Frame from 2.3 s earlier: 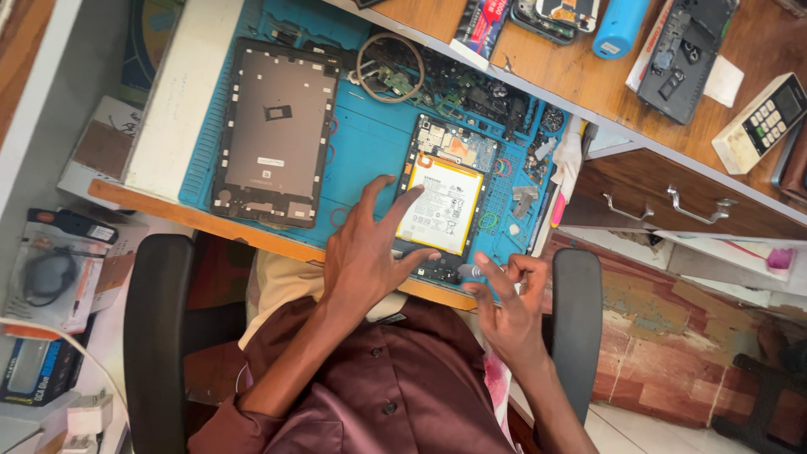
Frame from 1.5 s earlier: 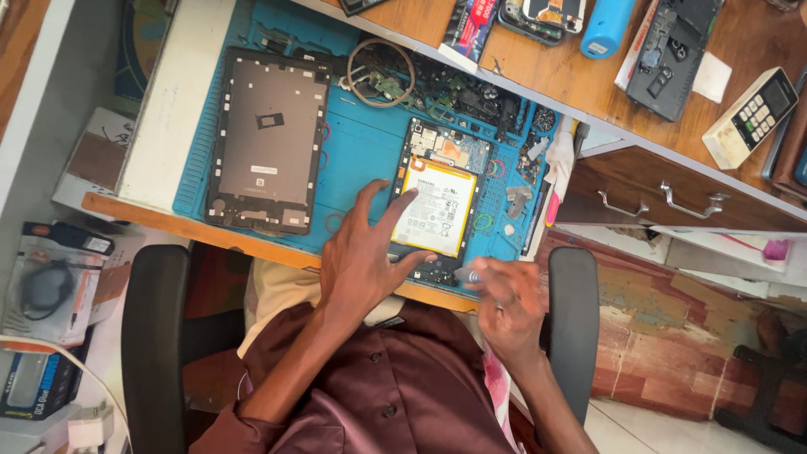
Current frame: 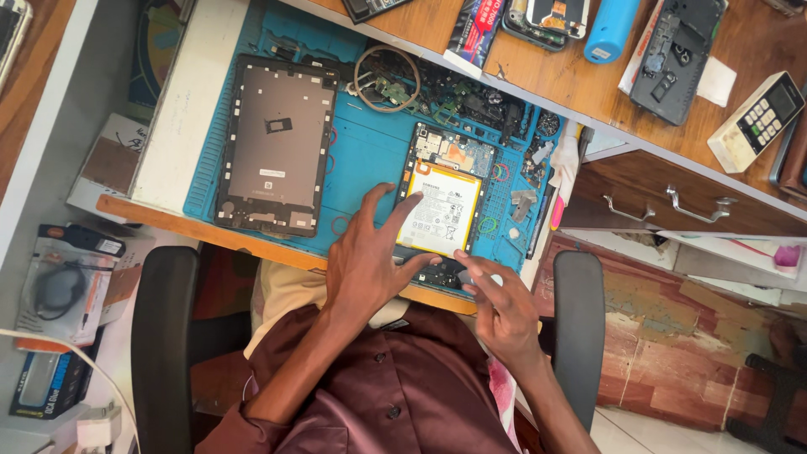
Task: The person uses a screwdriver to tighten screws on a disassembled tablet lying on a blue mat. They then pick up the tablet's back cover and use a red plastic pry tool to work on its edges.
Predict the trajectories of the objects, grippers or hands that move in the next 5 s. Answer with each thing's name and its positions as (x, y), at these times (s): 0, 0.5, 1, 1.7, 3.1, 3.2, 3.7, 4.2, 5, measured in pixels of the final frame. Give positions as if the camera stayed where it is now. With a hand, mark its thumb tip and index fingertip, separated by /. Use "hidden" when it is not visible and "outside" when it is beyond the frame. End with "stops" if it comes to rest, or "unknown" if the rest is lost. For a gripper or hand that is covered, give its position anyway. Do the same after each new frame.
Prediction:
silver precision screwdriver: (469, 276) (474, 280) (473, 277) (474, 275) (471, 277) (469, 276) (538, 207) (532, 203) (508, 251)
right hand: (477, 282)/(473, 260) (487, 292)/(472, 277) (489, 290)/(471, 272) (479, 287)/(476, 266) (478, 285)/(467, 264) (483, 282)/(467, 259) (527, 210)/(587, 179) (522, 203)/(579, 172) (499, 254)/(545, 213)

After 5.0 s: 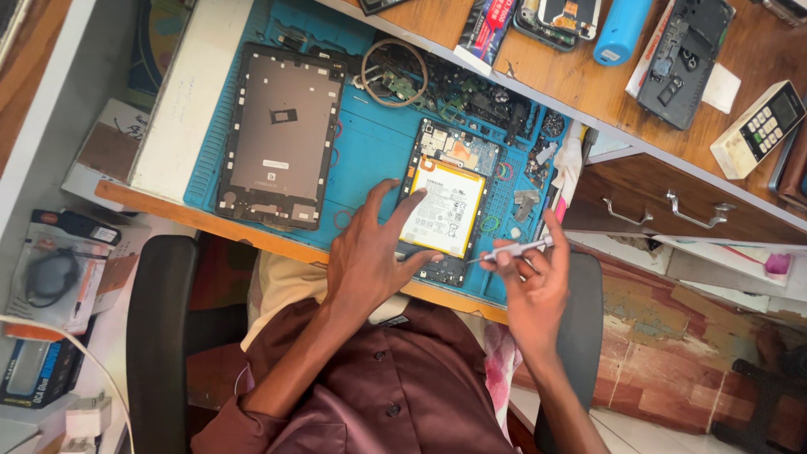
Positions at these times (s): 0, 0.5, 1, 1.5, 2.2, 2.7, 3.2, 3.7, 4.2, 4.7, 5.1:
silver precision screwdriver: (512, 251) (501, 264) (496, 265) (481, 291) (476, 283) (472, 287) (477, 289) (473, 292) (470, 292) (471, 286) (476, 286)
left hand: (436, 259)/(419, 191) (438, 259)/(419, 191) (439, 261)/(420, 192) (440, 260)/(421, 191) (437, 257)/(419, 192) (436, 256)/(419, 193) (437, 256)/(418, 192) (437, 256)/(420, 194) (410, 237)/(420, 197) (403, 229)/(413, 196) (406, 230)/(414, 197)
right hand: (503, 254)/(550, 214) (488, 270)/(524, 226) (485, 272)/(520, 225) (475, 297)/(473, 277) (475, 297)/(462, 274) (482, 294)/(469, 272) (489, 291)/(481, 270) (482, 299)/(463, 284) (492, 300)/(469, 274) (477, 288)/(472, 265) (471, 288)/(481, 262)

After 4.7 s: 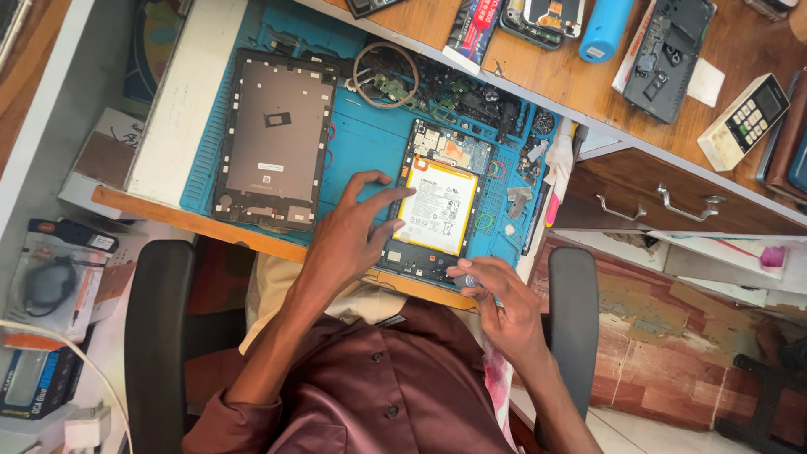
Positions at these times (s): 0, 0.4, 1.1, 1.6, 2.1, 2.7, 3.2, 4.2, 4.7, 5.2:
silver precision screwdriver: (467, 280) (471, 280) (534, 228) (545, 184) (539, 189) (509, 218) (480, 252) (477, 254) (474, 257) (461, 277)
left hand: (398, 225)/(407, 192) (401, 226)/(408, 193) (404, 223)/(407, 194) (404, 221)/(407, 192) (401, 221)/(406, 191) (409, 231)/(407, 189) (415, 262)/(411, 193) stops
right hand: (473, 281)/(466, 259) (467, 281)/(475, 255) (523, 230)/(563, 196) (536, 180)/(582, 162) (529, 191)/(577, 163) (501, 224)/(536, 186) (472, 257)/(498, 211) (471, 259)/(496, 213) (473, 266)/(491, 220) (469, 288)/(458, 267)

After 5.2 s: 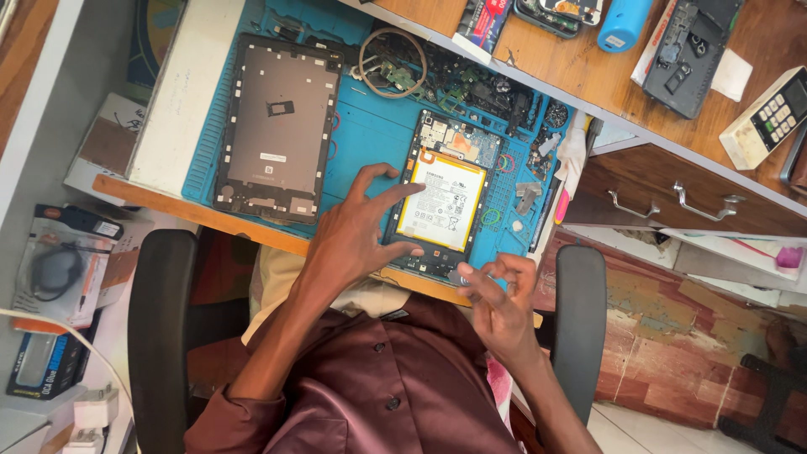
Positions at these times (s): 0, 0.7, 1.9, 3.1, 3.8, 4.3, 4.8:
silver precision screwdriver: (465, 276) (465, 276) (465, 276) (552, 182) (549, 186) (472, 246) (470, 245)
right hand: (473, 288)/(463, 266) (471, 283)/(470, 256) (461, 281)/(467, 253) (546, 186)/(601, 157) (541, 188)/(595, 164) (458, 258)/(493, 206) (452, 258)/(497, 204)

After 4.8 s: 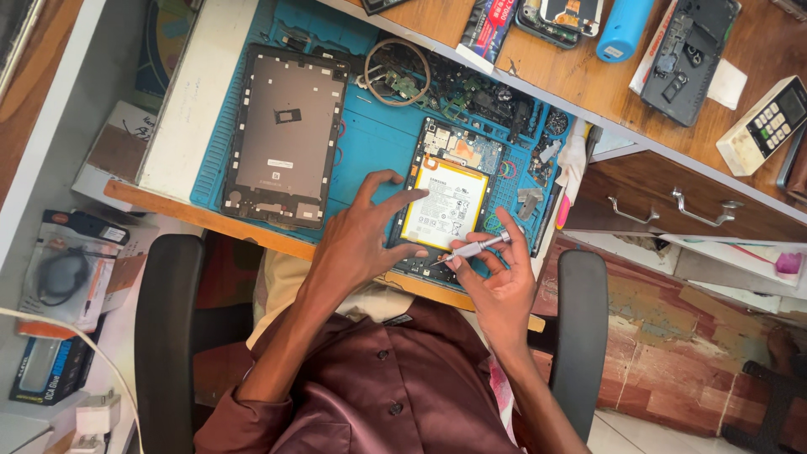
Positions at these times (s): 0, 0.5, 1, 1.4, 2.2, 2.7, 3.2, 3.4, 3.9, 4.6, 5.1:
silver precision screwdriver: (473, 248) (473, 249) (475, 248) (476, 246) (472, 254) (450, 266) (449, 267) (448, 267) (450, 267) (453, 263) (539, 212)
right hand: (455, 261)/(499, 208) (454, 260)/(500, 209) (456, 259)/(502, 209) (457, 257)/(501, 208) (453, 267)/(499, 219) (451, 278)/(452, 250) (450, 279)/(454, 248) (457, 277)/(447, 256) (463, 275)/(456, 247) (459, 272)/(455, 243) (527, 213)/(588, 186)

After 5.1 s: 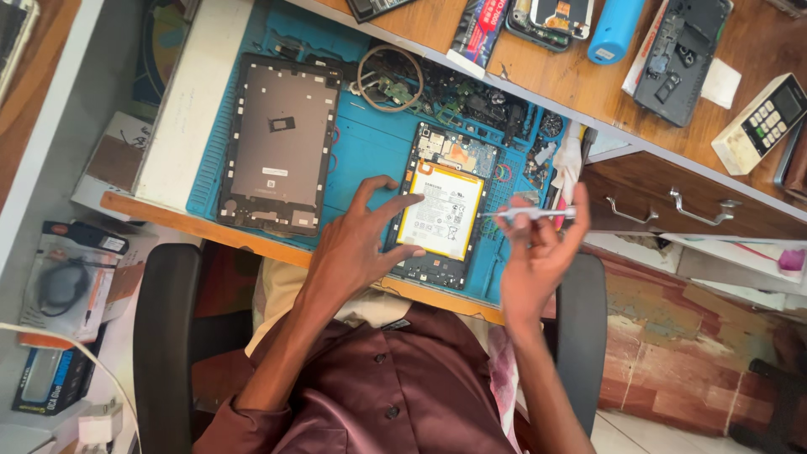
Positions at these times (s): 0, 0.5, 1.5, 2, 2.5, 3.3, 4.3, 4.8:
silver precision screwdriver: (532, 213) (558, 193) (489, 213) (456, 221) (460, 221) (462, 224) (455, 268) (437, 275)
left hand: (421, 255)/(416, 198) (421, 255)/(418, 197) (413, 248)/(415, 207) (409, 241)/(408, 230) (410, 242)/(408, 231) (406, 241)/(406, 229) (413, 256)/(417, 216) (412, 256)/(416, 217)
right hand: (520, 214)/(580, 186) (547, 189)/(604, 173) (486, 209)/(509, 180) (455, 218)/(478, 188) (454, 220)/(488, 188) (445, 226)/(492, 189) (448, 275)/(474, 238) (438, 279)/(446, 253)

